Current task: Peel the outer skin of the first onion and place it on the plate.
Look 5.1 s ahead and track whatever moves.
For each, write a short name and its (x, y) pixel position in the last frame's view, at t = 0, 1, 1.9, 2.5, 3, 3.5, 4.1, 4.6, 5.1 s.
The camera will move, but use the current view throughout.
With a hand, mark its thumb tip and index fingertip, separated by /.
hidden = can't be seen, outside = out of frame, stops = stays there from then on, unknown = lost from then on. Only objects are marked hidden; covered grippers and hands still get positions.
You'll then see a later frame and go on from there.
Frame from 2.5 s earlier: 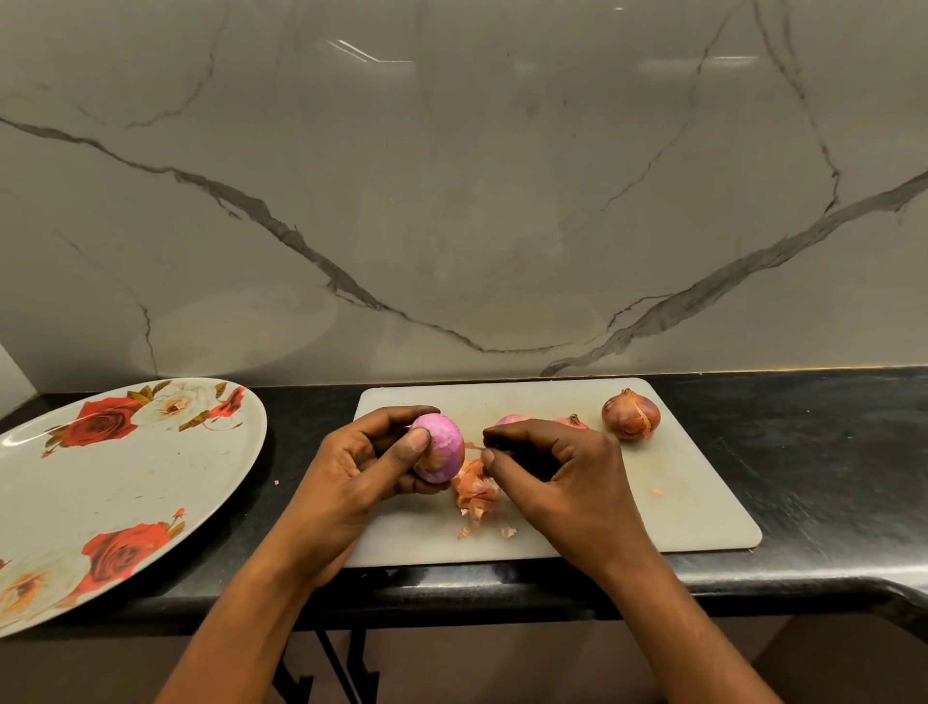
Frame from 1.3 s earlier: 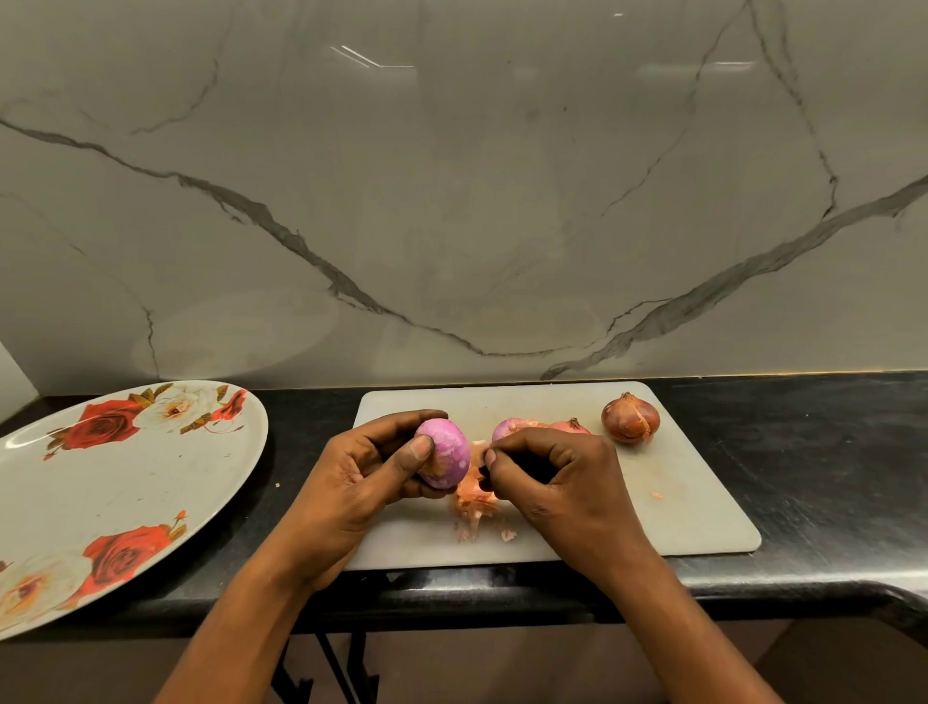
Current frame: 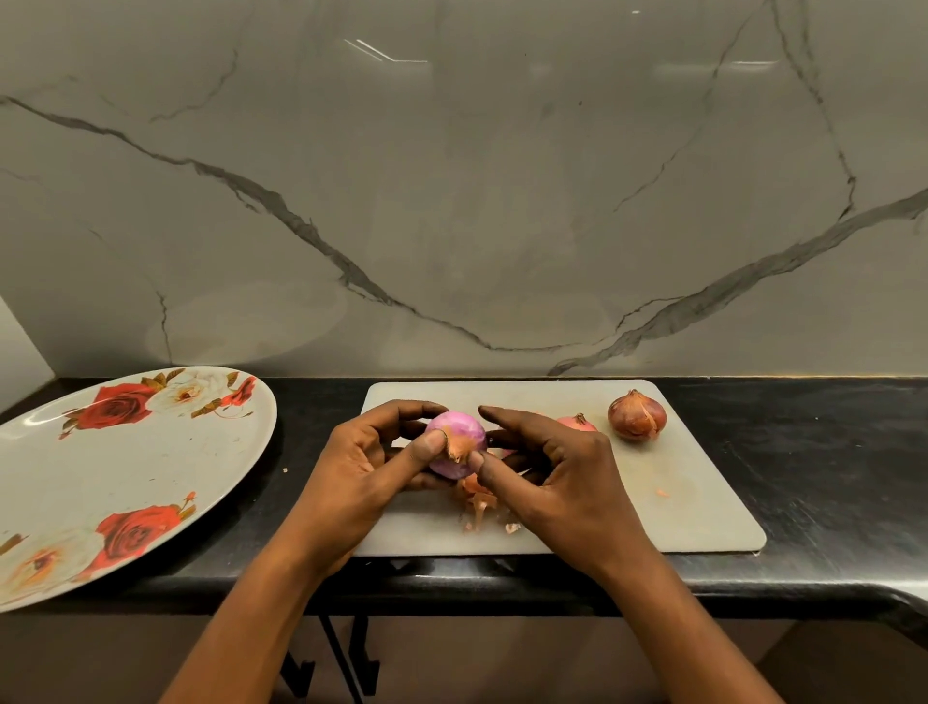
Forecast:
small purple onion: (455, 443) (464, 449) (449, 429) (458, 442) (457, 442) (456, 440) (442, 427) (450, 431) (456, 438)
left hand: (436, 444)/(443, 412) (454, 470)/(453, 413) (432, 449)/(432, 402) (447, 457)/(458, 399) (446, 458)/(456, 403) (445, 459)/(452, 402) (419, 435)/(434, 395) (446, 458)/(435, 379) (443, 472)/(448, 401)
right hand: (479, 455)/(480, 405) (502, 451)/(469, 421) (508, 438)/(505, 448) (480, 449)/(482, 410) (508, 445)/(485, 420) (490, 447)/(486, 446) (516, 433)/(514, 437) (490, 440)/(492, 413) (481, 456)/(474, 419)

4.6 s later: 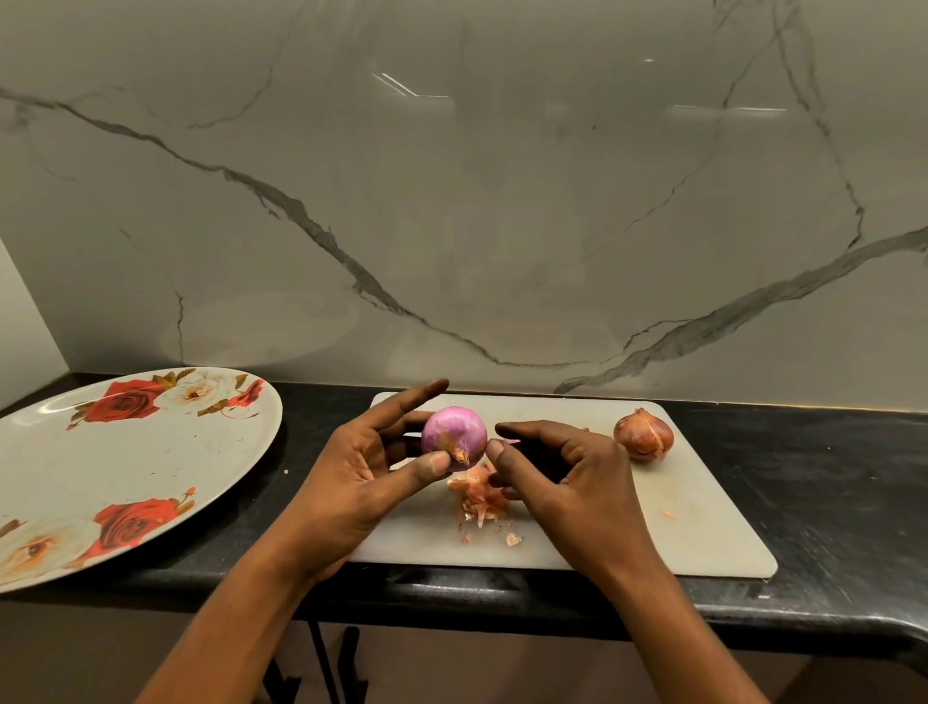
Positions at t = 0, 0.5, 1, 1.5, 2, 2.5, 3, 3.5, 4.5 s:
left hand: (448, 464)/(441, 385) (445, 478)/(453, 408) (448, 473)/(450, 405) (449, 478)/(450, 410) (439, 465)/(446, 405) (425, 450)/(436, 397) (442, 471)/(452, 415) (437, 467)/(445, 411) (413, 439)/(446, 406)
right hand: (493, 448)/(497, 422) (484, 464)/(478, 425) (493, 451)/(489, 420) (490, 465)/(483, 465) (509, 454)/(504, 462) (507, 457)/(504, 453) (485, 459)/(486, 418) (498, 449)/(488, 433) (496, 456)/(496, 418)

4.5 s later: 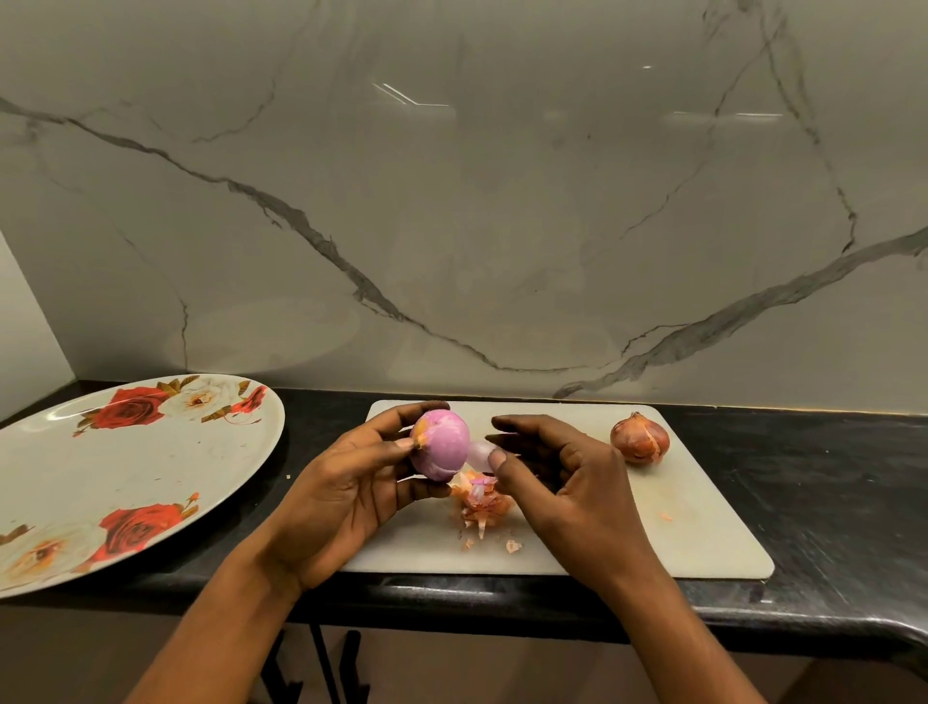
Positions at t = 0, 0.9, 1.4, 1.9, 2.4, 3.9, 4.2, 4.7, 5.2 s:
small purple onion: (439, 444) (446, 449) (453, 454) (457, 466) (457, 464) (455, 478) (455, 480) (455, 468) (456, 468)
left hand: (413, 443)/(446, 411) (437, 478)/(451, 414) (438, 473)/(447, 419) (446, 489)/(459, 427) (445, 487)/(459, 427) (444, 493)/(458, 434) (445, 495)/(460, 437) (439, 490)/(455, 429) (444, 493)/(454, 427)
right hand: (495, 459)/(495, 422) (503, 455)/(494, 449) (497, 455)/(493, 423) (486, 463)/(482, 432) (491, 464)/(483, 436) (489, 477)/(474, 450) (492, 472)/(482, 460) (510, 455)/(500, 455) (486, 470)/(483, 434)

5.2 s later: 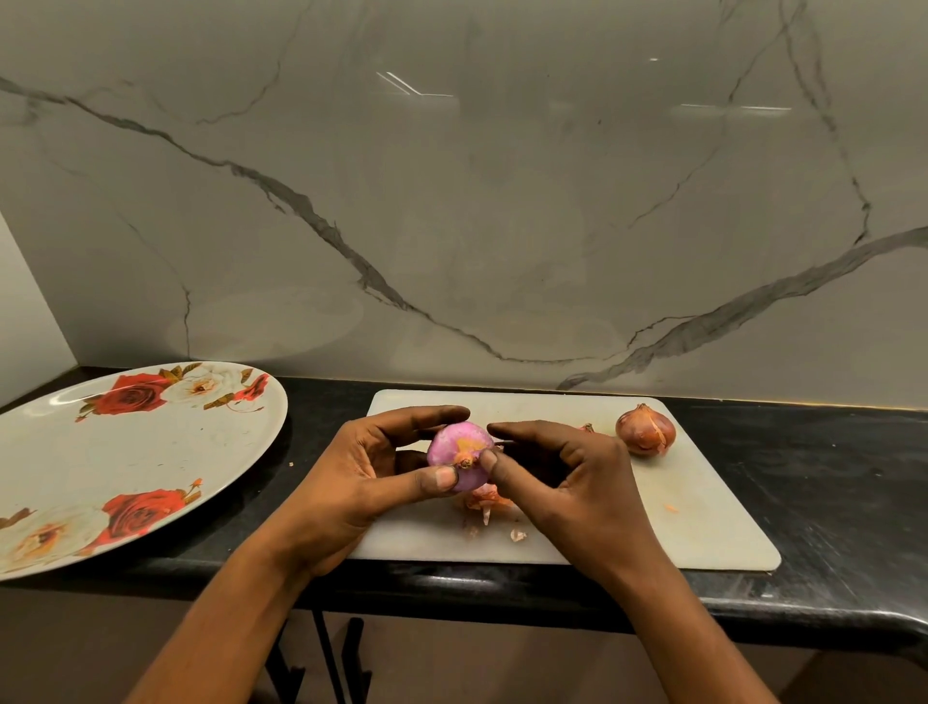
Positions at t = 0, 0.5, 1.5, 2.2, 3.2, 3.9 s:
small purple onion: (461, 456) (461, 458) (460, 455) (458, 455) (450, 441) (431, 428)
left hand: (449, 481)/(459, 415) (448, 486)/(459, 417) (447, 485)/(456, 416) (458, 491)/(454, 422) (428, 457)/(451, 407) (422, 442)/(441, 404)
right hand: (491, 458)/(489, 422) (492, 459)/(487, 428) (504, 452)/(493, 422) (497, 457)/(489, 455) (511, 442)/(510, 450) (519, 445)/(524, 451)

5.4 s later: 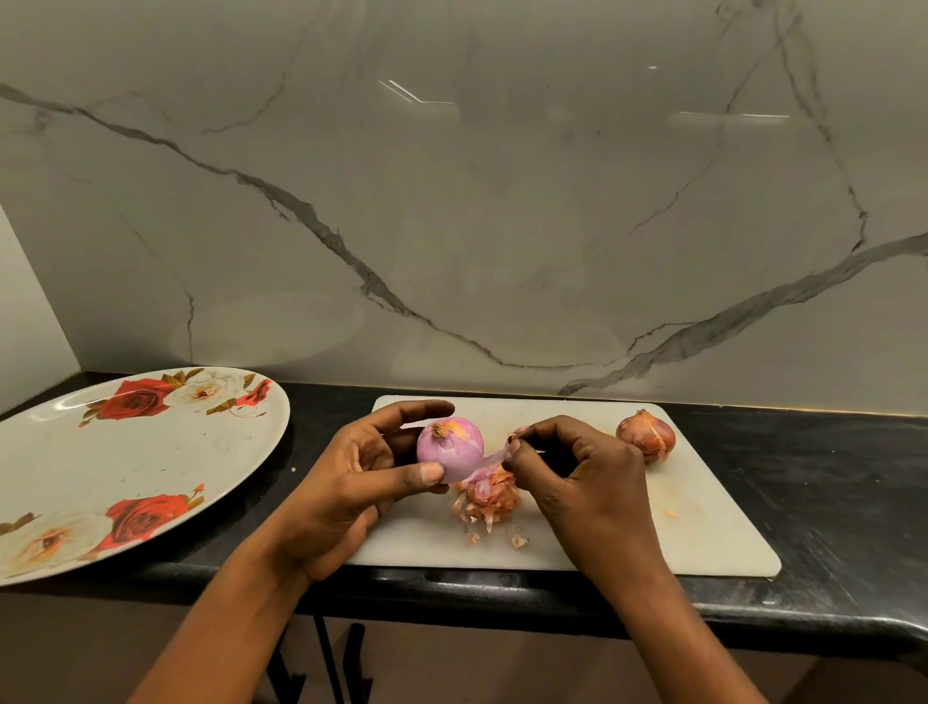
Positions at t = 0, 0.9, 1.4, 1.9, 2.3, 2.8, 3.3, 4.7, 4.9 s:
left hand: (436, 476)/(451, 411) (445, 482)/(454, 410) (451, 489)/(463, 418) (450, 493)/(460, 418) (453, 497)/(463, 422) (452, 500)/(463, 424) (448, 493)/(458, 419) (444, 473)/(456, 414) (452, 486)/(464, 422)
right hand: (516, 450)/(512, 441) (501, 457)/(496, 424) (498, 458)/(487, 438) (492, 464)/(489, 437) (502, 460)/(489, 449) (499, 465)/(490, 462) (493, 467)/(487, 456) (494, 464)/(484, 438) (489, 472)/(482, 437)

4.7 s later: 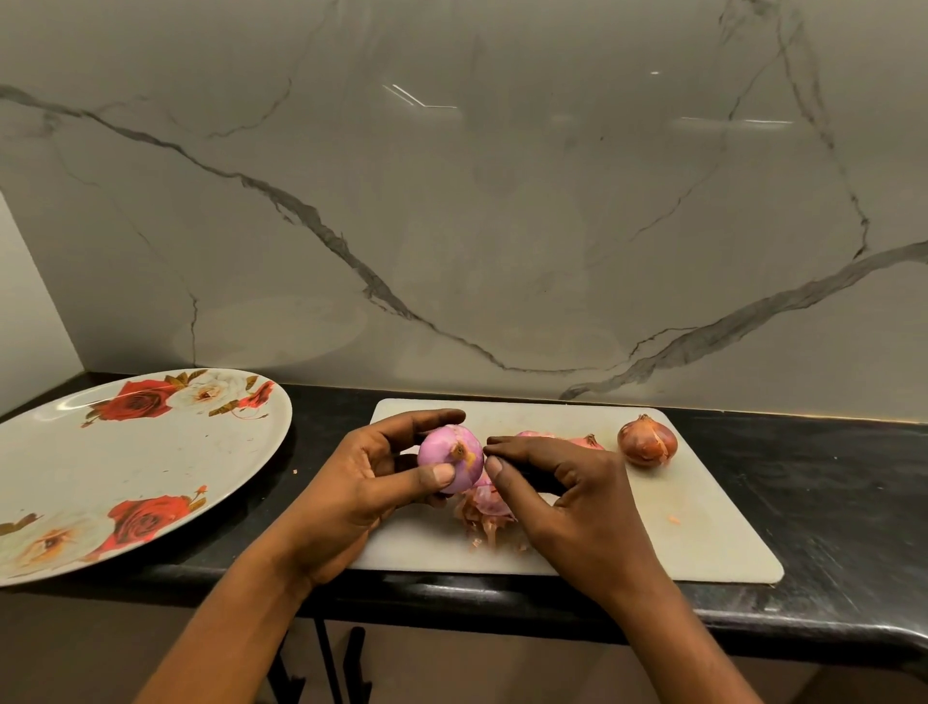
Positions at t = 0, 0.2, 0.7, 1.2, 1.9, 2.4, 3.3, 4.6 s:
small purple onion: (451, 457) (454, 465) (459, 471) (458, 472) (471, 477) (453, 445) (463, 465) (459, 461)
left hand: (446, 476)/(458, 417) (454, 490)/(467, 426) (456, 493)/(468, 431) (455, 496)/(472, 431) (454, 500)/(474, 436) (432, 469)/(447, 412) (455, 499)/(460, 424) (455, 494)/(456, 423)
right hand: (496, 468)/(486, 441) (491, 475)/(484, 440) (503, 471)/(488, 449) (497, 469)/(485, 450) (524, 434)/(513, 431) (542, 433)/(535, 436) (489, 471)/(481, 433) (500, 462)/(493, 454)

